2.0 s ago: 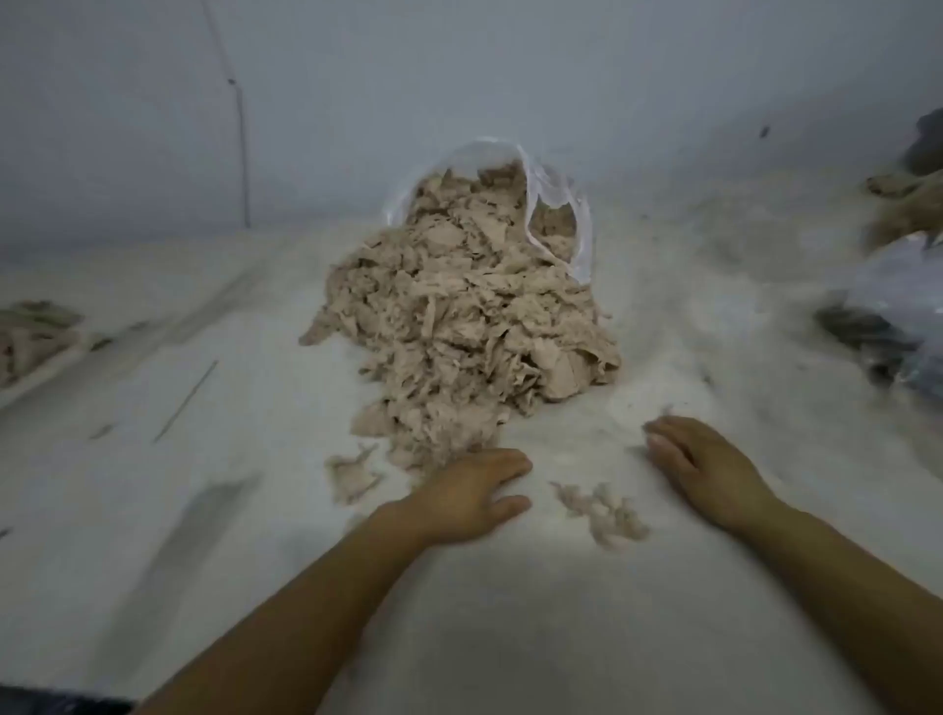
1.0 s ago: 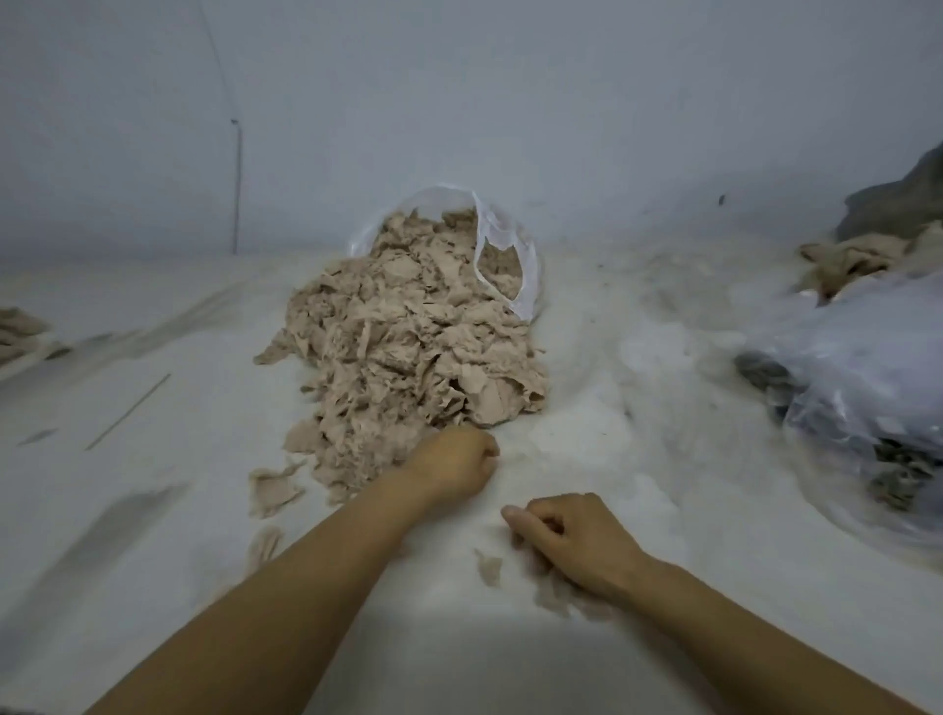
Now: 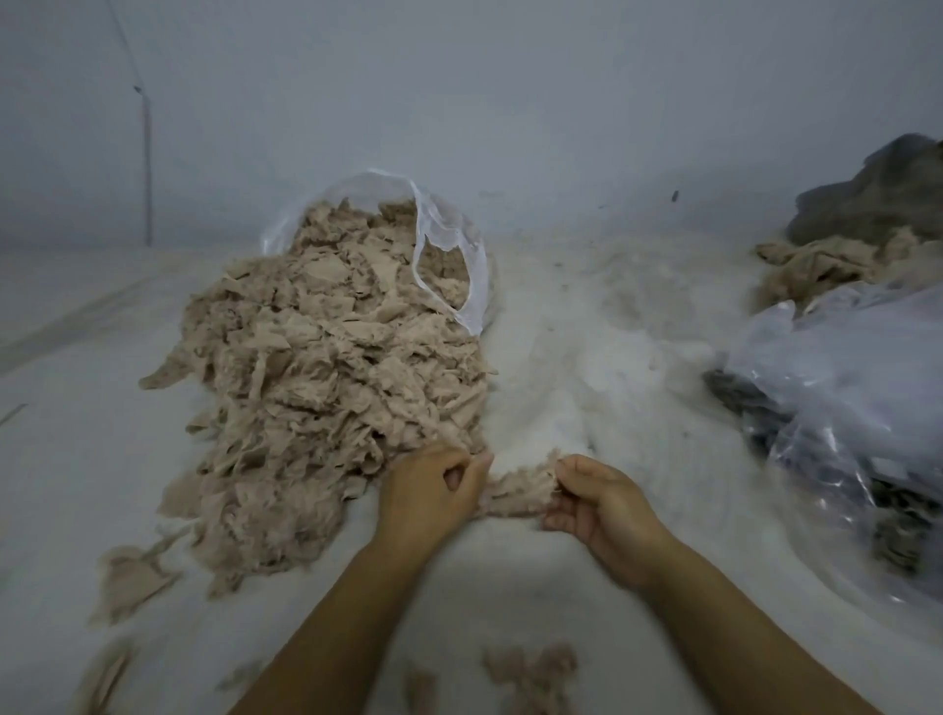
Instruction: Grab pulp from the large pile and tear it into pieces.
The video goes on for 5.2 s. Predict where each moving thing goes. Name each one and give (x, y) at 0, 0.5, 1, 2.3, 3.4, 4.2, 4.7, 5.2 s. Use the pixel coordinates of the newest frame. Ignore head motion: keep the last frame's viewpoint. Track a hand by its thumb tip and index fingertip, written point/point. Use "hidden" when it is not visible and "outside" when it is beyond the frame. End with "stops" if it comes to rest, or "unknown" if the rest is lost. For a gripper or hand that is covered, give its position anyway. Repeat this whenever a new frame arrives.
beige pulp strip: (517, 491) (515, 489) (505, 516) (457, 487) (515, 522) (524, 499) (502, 502) (546, 472)
left hand: (483, 454)/(467, 486) (495, 449)/(509, 495) (499, 467)/(503, 510) (440, 445)/(452, 480) (518, 488)/(512, 480) (516, 483)/(510, 459) (468, 456)/(487, 489) (475, 482)/(480, 485)
right hand: (551, 469)/(555, 484) (533, 483)/(542, 490) (511, 494)/(515, 494) (478, 527)/(472, 576) (512, 468)/(541, 507) (533, 455)/(540, 491) (534, 475)/(549, 482) (501, 494)/(503, 494)

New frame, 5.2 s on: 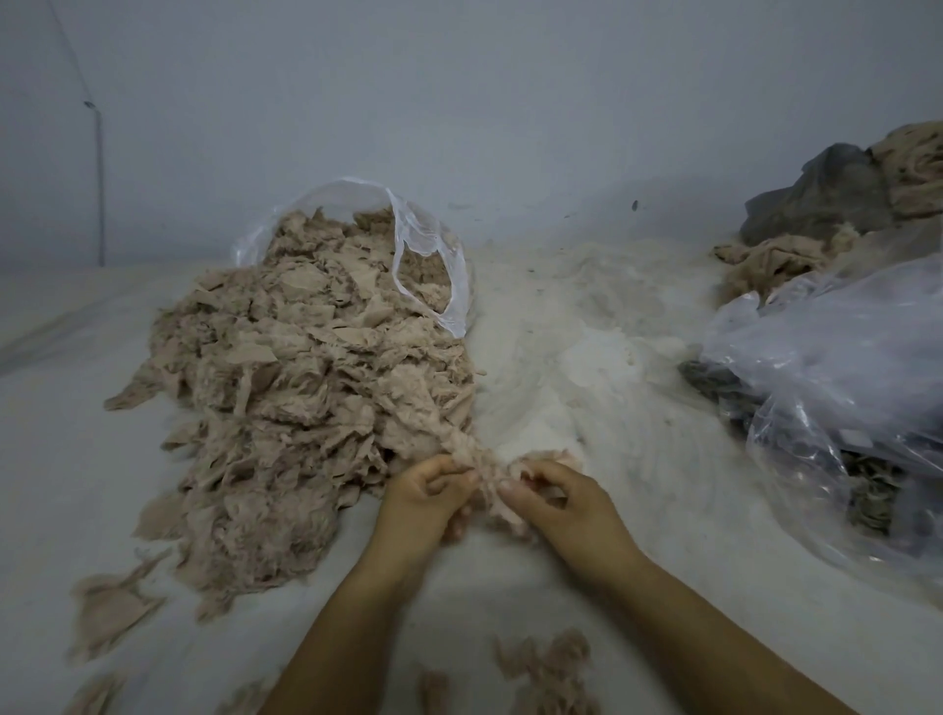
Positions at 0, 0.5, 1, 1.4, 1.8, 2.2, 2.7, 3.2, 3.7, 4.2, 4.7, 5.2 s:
small beige pulp piece: (488, 481) (497, 513) (440, 483) (489, 505) (512, 507) (507, 501) (512, 491) (516, 501) (516, 501) (554, 456) (562, 454) (562, 454)
ragged beige pulp piece: hidden hidden hidden hidden hidden hidden hidden hidden hidden (421, 483) (465, 484) (482, 489)
left hand: (472, 479)/(477, 481) (486, 481)/(486, 475) (425, 457)/(425, 441) (441, 457)/(446, 460) (506, 489)/(504, 477) (487, 475)/(481, 469) (483, 479)/(498, 461) (496, 484)/(501, 488) (456, 455)/(477, 472) (415, 463)/(415, 466) (457, 485)/(467, 479) (442, 488)/(431, 490)
right hand: (499, 488)/(501, 489) (510, 461)/(508, 498) (513, 483)/(530, 515) (501, 497)/(521, 512) (522, 471)/(512, 499) (519, 479)/(522, 493) (527, 497)/(512, 479) (522, 478)/(518, 498) (535, 471)/(534, 486) (557, 477)/(527, 462) (517, 493)/(512, 470) (520, 475)/(528, 520)

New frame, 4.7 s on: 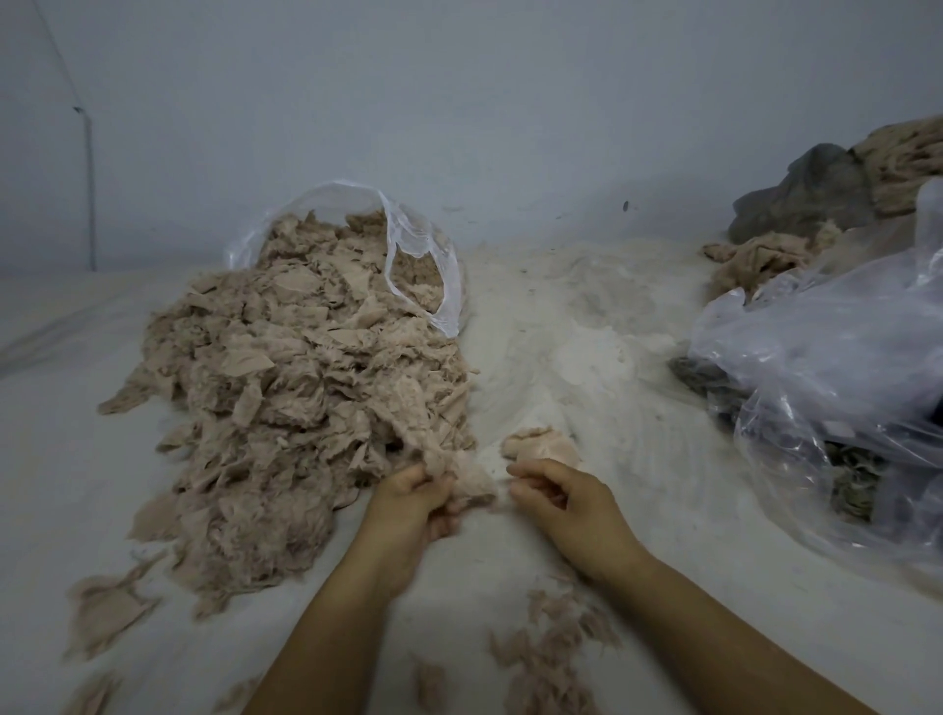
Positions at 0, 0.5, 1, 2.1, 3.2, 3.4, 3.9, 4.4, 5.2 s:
ragged beige pulp piece: (458, 479) (476, 484) (488, 516) (527, 494) (503, 509) (508, 500) (509, 503) (505, 517) (514, 508)
left hand: (451, 481)/(461, 475) (435, 483)/(424, 485) (475, 477)/(475, 505) (464, 459)/(474, 485) (519, 503)/(504, 475) (491, 476)/(497, 491) (503, 485)/(509, 493) (503, 479)/(510, 501) (520, 540)/(509, 495)
right hand: (509, 487)/(504, 465) (512, 469)/(519, 512) (512, 479)/(523, 510) (530, 461)/(525, 472) (511, 486)/(505, 497) (505, 468)/(499, 479) (519, 455)/(505, 475) (492, 490)/(507, 497) (516, 462)/(527, 512)

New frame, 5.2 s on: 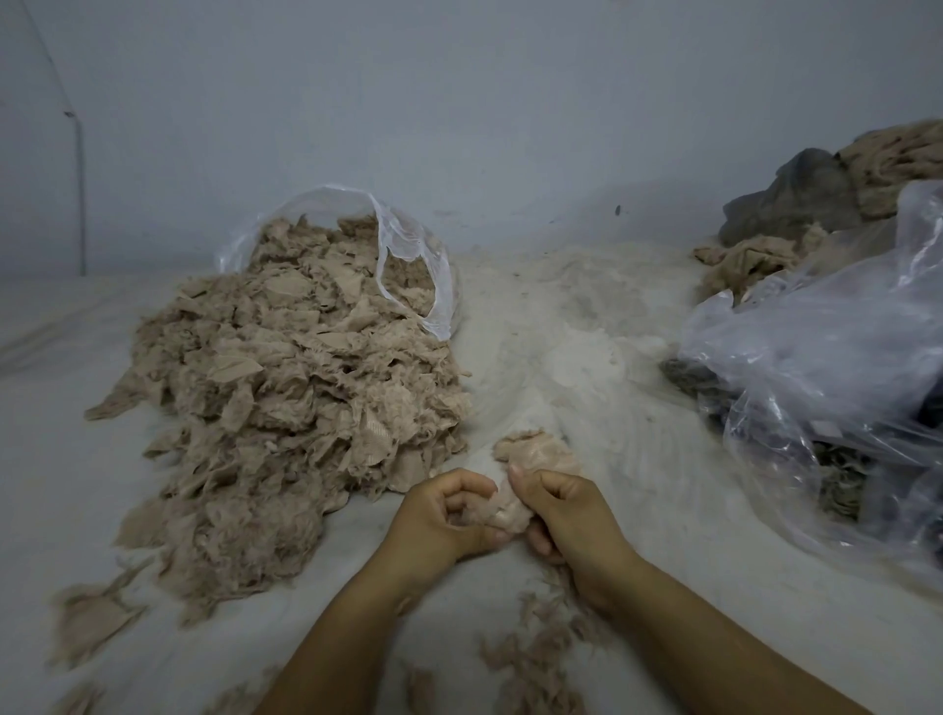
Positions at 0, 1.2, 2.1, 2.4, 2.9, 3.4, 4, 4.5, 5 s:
ragged beige pulp piece: (502, 510) (492, 510) (534, 475) (548, 463) (548, 463) (548, 463) (548, 463) hidden hidden
large beige pulp sheet: hidden hidden hidden (429, 452) (452, 469) (434, 452) (425, 456) (431, 463) (397, 459)
crumpled beige pulp tuft: hidden hidden hidden hidden hidden (490, 509) (481, 507) (516, 492) (518, 518)
left hand: (511, 543)/(500, 498) (467, 464)/(477, 495) (457, 487)/(466, 496) (466, 479)/(444, 456) (432, 482)/(431, 474) (448, 476)/(414, 455) (447, 475)/(448, 463) (461, 476)/(464, 465) (411, 473)/(401, 452)
right hand: (506, 464)/(517, 514) (510, 475)/(510, 500) (478, 428)/(482, 399) (451, 450)/(444, 454) (495, 507)/(492, 513) (508, 508)/(513, 518) (498, 503)/(519, 519) (509, 482)/(509, 488) (515, 484)/(521, 506)

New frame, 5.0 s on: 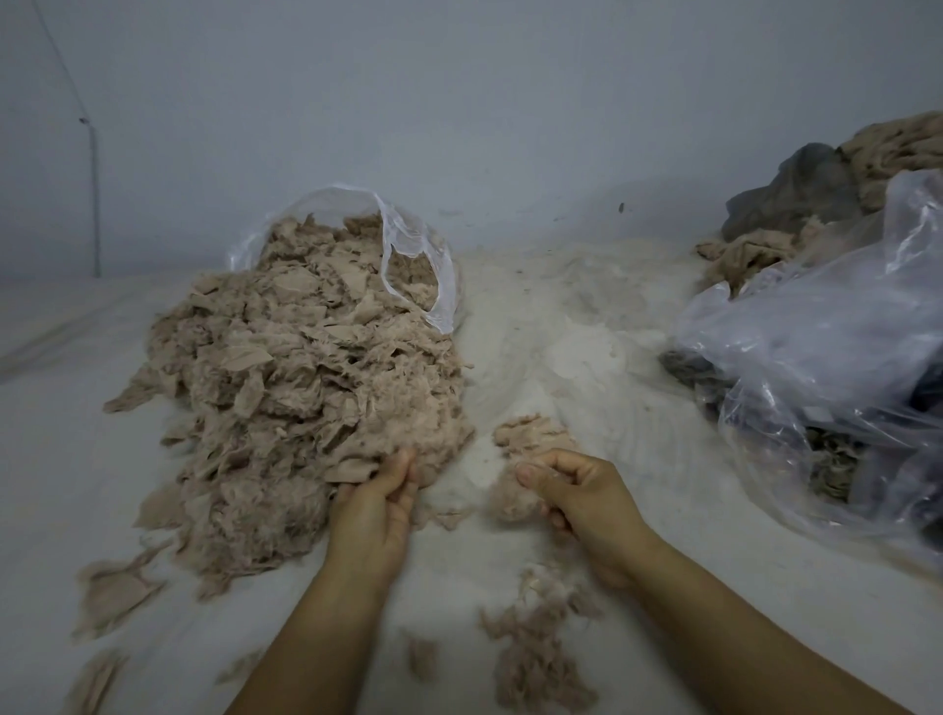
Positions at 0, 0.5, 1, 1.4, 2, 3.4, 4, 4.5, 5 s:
large beige pulp sheet: (401, 445) (467, 467) (450, 488) (448, 487) (412, 456) (383, 452) (446, 471) (417, 457) (430, 459)
crumpled beige pulp tuft: (514, 495) (529, 437) stops
flat beige pulp scrap: hidden hidden hidden (518, 497) (503, 496) (516, 535) (506, 530) (521, 471) (547, 437)
folded beige pulp scrap: hidden hidden hidden hidden (431, 559) (412, 546) (450, 585) (439, 567) (471, 540)
left hand: (414, 459)/(405, 439) (511, 531)/(510, 491) (465, 494)/(465, 480) (488, 504)/(501, 483) (436, 451)/(440, 468) (413, 448)/(406, 451) (499, 492)/(488, 469) (455, 457)/(462, 468) (480, 487)/(484, 450)
right hand: (513, 467)/(518, 487) (497, 452)/(483, 470) (478, 508)/(507, 505) (495, 490)/(502, 449) (504, 480)/(506, 484) (484, 527)/(490, 522) (484, 512)/(510, 455) (535, 464)/(546, 461) (490, 488)/(497, 513)

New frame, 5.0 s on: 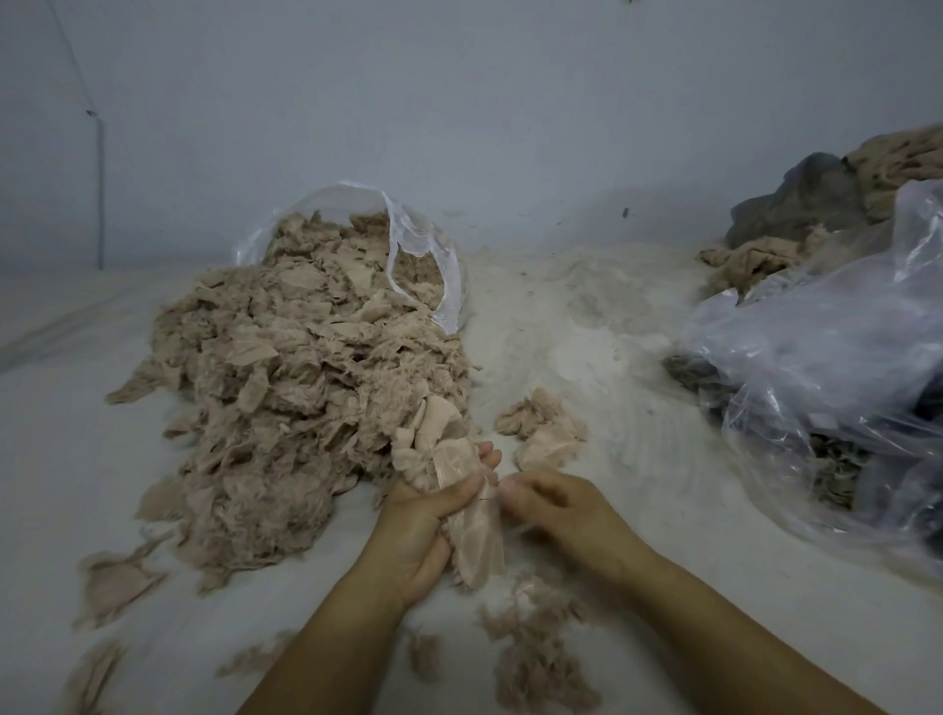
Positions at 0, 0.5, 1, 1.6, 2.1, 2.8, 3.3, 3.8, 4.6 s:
large beige pulp sheet: (435, 456) (433, 458) (448, 461) (463, 493) (474, 510) (463, 491) (451, 480) (460, 492) (481, 491)
folded beige pulp scrap: (474, 537) (514, 505) (548, 464) (542, 451) (542, 451) (542, 451) (542, 451) hidden hidden
left hand: (485, 484)/(489, 448) (485, 472)/(499, 460) (496, 506)/(503, 498) (405, 448)/(369, 413) (428, 462)/(437, 486) (477, 462)/(496, 477) (450, 454)/(463, 476) (454, 454)/(471, 471) (483, 488)/(490, 470)
right hand: (495, 485)/(500, 510) (512, 482)/(521, 482) (565, 435)/(571, 449) (495, 493)/(514, 475) (510, 487)/(527, 472) (500, 485)/(500, 486) (538, 456)/(539, 485) (524, 469)/(547, 472) (493, 492)/(497, 494)

